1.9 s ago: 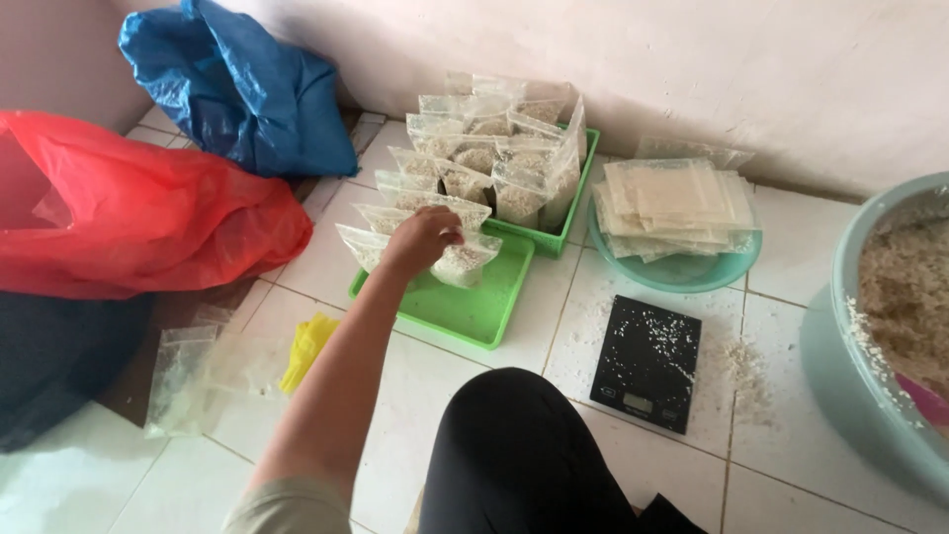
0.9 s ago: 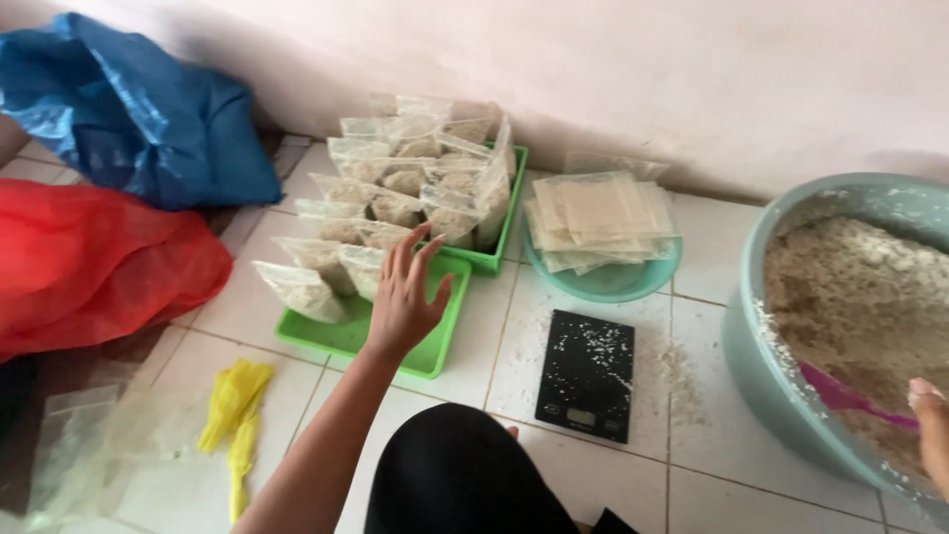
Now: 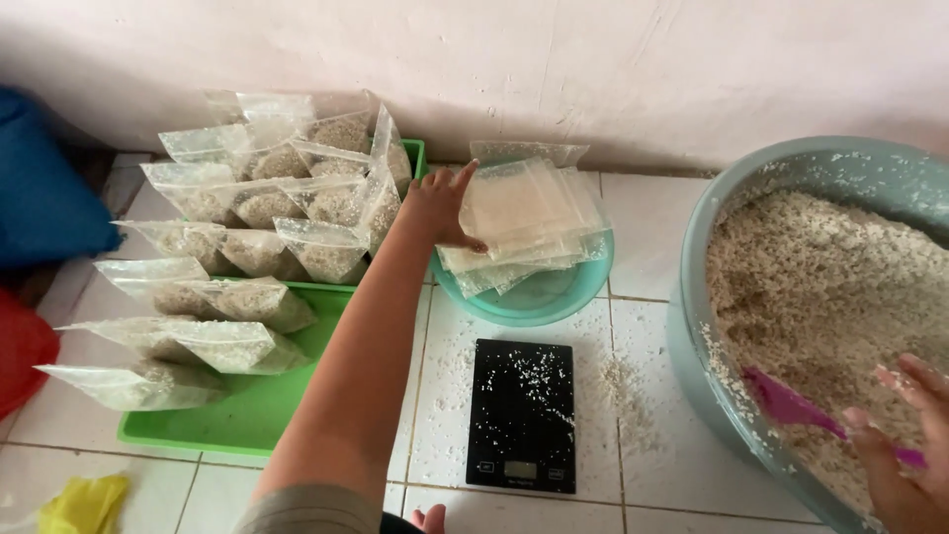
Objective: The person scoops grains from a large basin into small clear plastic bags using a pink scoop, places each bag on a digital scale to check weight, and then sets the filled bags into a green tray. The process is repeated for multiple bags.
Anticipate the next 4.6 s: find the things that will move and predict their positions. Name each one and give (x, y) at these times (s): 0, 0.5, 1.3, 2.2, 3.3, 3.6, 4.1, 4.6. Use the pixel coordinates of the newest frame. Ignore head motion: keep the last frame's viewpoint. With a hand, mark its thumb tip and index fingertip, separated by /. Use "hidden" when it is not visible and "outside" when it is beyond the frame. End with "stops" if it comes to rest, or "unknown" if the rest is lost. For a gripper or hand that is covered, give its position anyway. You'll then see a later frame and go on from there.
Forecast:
small clear zip bag: (512, 203) (503, 210) (685, 438) (621, 449) (672, 499) (684, 508) (712, 524) (691, 390)
left hand: (485, 254)/(474, 160) (506, 262)/(436, 165) outside/(582, 399) outside/(584, 361) outside/(668, 445) outside/(688, 454) outside/(686, 446) (708, 461)/(671, 342)
right hand: (852, 411)/(880, 369) (843, 443)/(890, 390) (750, 461)/(716, 442) (648, 497)/(657, 491) (709, 476)/(719, 470) (733, 483)/(739, 487) (782, 508)/(785, 474) (854, 435)/(868, 407)

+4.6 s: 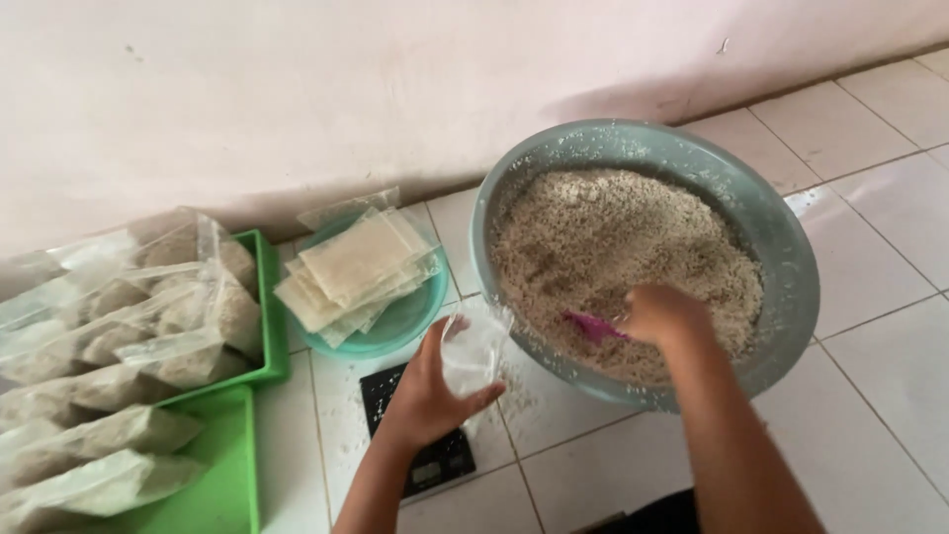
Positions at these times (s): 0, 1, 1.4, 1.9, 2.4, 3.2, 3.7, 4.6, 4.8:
small clear zip bag: (473, 347) (467, 332) (461, 326) (472, 334) (476, 347) (491, 357) (505, 373) (507, 382) (511, 383)
pink plastic scoop: (598, 325) (642, 242) (588, 181) (590, 298) (621, 318) (613, 310) (614, 300) (573, 336) (569, 340)
left hand: (499, 391)/(456, 320) (493, 370)/(449, 305) (489, 361)/(449, 301) (495, 373)/(454, 305) (495, 394)/(461, 311) (511, 401)/(475, 330) (517, 415)/(487, 337) (524, 419)/(493, 344) (527, 422)/(494, 345)
right hand: (624, 331)/(633, 307) (680, 269)/(664, 253) (589, 194)/(581, 182) (640, 319)/(612, 304) (640, 338)/(643, 332) (632, 317)/(631, 320) (646, 305)/(644, 314) (603, 335)/(611, 348) (599, 341)/(612, 355)

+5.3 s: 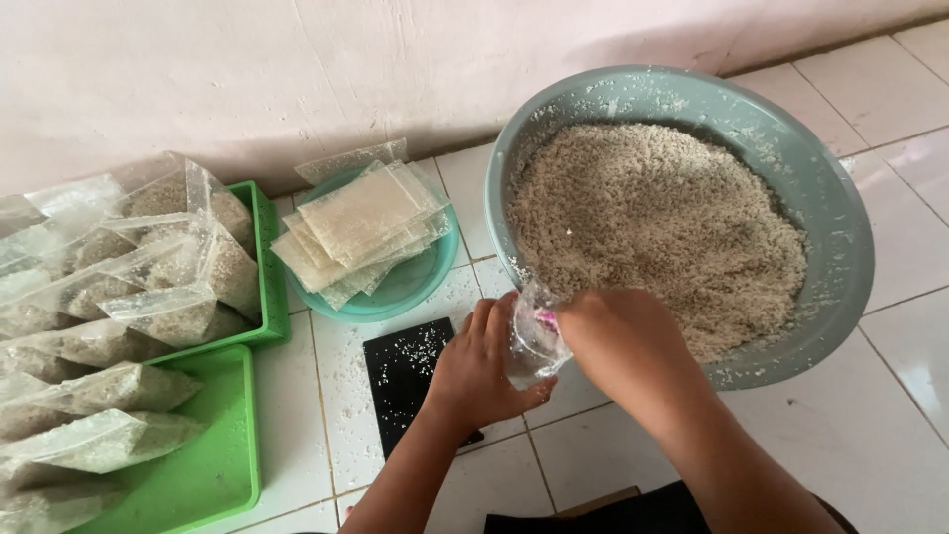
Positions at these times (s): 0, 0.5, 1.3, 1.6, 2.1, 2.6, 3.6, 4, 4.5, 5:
small clear zip bag: (535, 340) (519, 329) (522, 327) (524, 327) (526, 332) (534, 347) (530, 342) (519, 331) (528, 334) (514, 327)
pink plastic scoop: (544, 317) (535, 300) (618, 279) (607, 291) (633, 271) (617, 277) (538, 314) (562, 298) (604, 307) (668, 307)
left hand: (556, 384)/(512, 299) (546, 361)/(493, 286) (542, 370)/(500, 288) (544, 368)/(500, 288) (546, 378)/(504, 292) (551, 385)/(518, 303) (546, 380)/(508, 294) (539, 367)/(493, 288) (544, 376)/(502, 291) (534, 362)/(491, 283)
right hand: (579, 331)/(590, 352) (613, 313)/(602, 331) (644, 292)/(646, 291) (628, 290)/(630, 302) (661, 276)/(670, 287) (662, 281)/(663, 288) (581, 322)/(591, 345) (630, 308)/(633, 325) (633, 307)/(638, 307) (536, 348)/(535, 319)

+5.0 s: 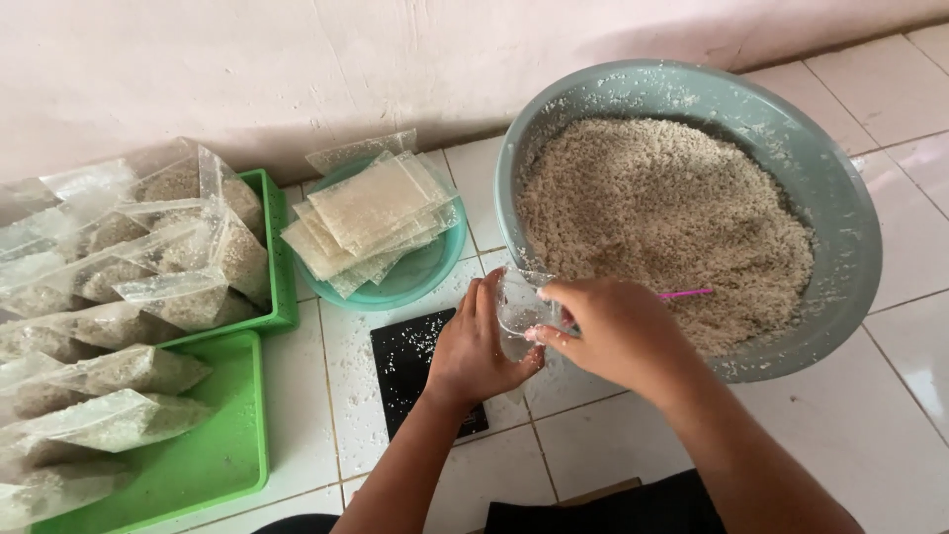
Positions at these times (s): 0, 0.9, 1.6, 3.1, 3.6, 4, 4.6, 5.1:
small clear zip bag: (523, 313) (516, 293) (519, 295) (544, 317) (553, 325) (549, 325) (551, 331) (541, 324)
pink plastic scoop: (675, 294) (675, 294) (620, 297) (630, 281) (654, 258) (629, 268) (613, 298) (555, 304)
left hand: (542, 348)/(501, 270) (547, 346)/(486, 275) (531, 344)/(491, 284) (552, 366)/(529, 297) (562, 362)/(536, 297) (560, 364)/(532, 297) (557, 366)/(528, 292) (554, 356)/(515, 287)
right hand: (546, 334)/(545, 305) (555, 311)/(562, 316) (652, 299)/(657, 294) (649, 287)/(656, 287) (697, 262)/(692, 257) (676, 278)/(670, 282) (652, 304)/(656, 318) (612, 318)/(606, 336)

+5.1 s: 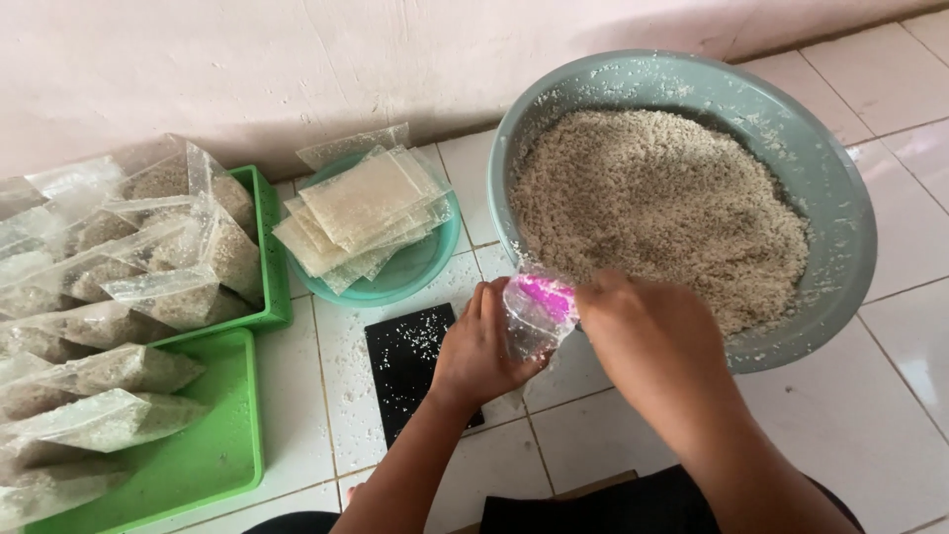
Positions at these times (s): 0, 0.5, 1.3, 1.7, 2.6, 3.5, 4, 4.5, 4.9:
pink plastic scoop: (549, 298) (667, 244) (640, 281) (654, 251) (601, 294) (579, 277) (610, 250) (624, 262) (626, 237)
left hand: (549, 351)/(509, 283) (544, 349)/(501, 279) (544, 352)/(505, 281) (551, 358)/(514, 284) (552, 372)/(526, 296) (545, 347)/(502, 284) (549, 351)/(507, 289) (550, 354)/(507, 290) (543, 358)/(508, 284)
right hand: (606, 312)/(600, 330) (713, 270)/(724, 279) (665, 279)/(670, 298) (690, 257)/(688, 255) (640, 299)/(652, 318) (665, 301)/(649, 310) (652, 271)/(645, 264) (654, 273)/(653, 274) (678, 254)/(674, 238)

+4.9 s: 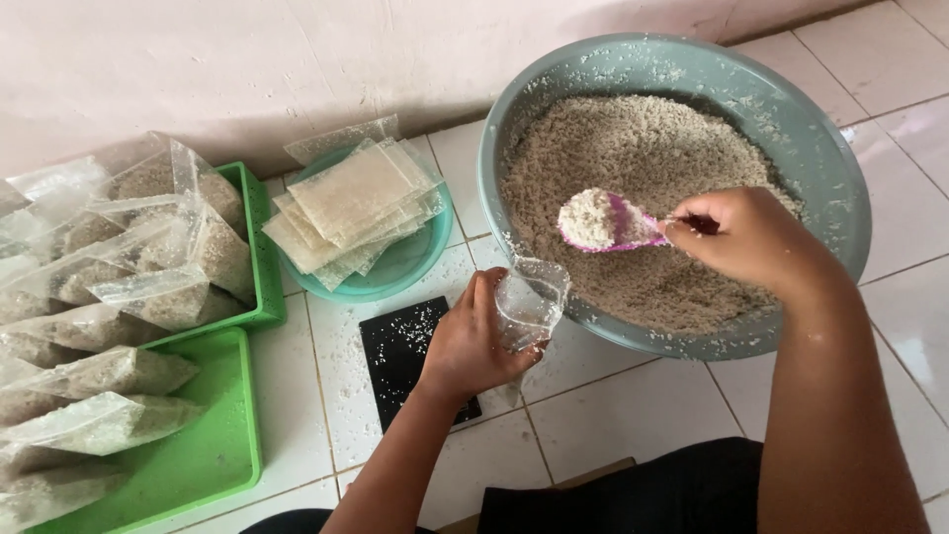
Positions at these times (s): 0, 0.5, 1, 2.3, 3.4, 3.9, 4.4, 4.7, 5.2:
small clear zip bag: (529, 306) (523, 316) (529, 308) (522, 302) (489, 345) (482, 341) (404, 355) (397, 355) (396, 356)
pink plastic scoop: (620, 224) (577, 260) (539, 290) (614, 275) (642, 292) stops
left hand: (539, 348)/(502, 275) (539, 350)/(500, 275) (533, 351)/(499, 280) (534, 345)/(495, 276) (480, 335)/(457, 337) (446, 334)/(446, 330) (363, 338)/(368, 339) (374, 341)/(359, 339) (380, 334)/(349, 330)
right hand: (672, 239)/(668, 224) (623, 269)/(626, 280) (603, 291)/(601, 314) (646, 282)/(646, 274) (515, 326)/(522, 330) (515, 328)/(520, 328) (436, 327)/(443, 323) (424, 327)/(444, 320) (428, 331)/(446, 326)

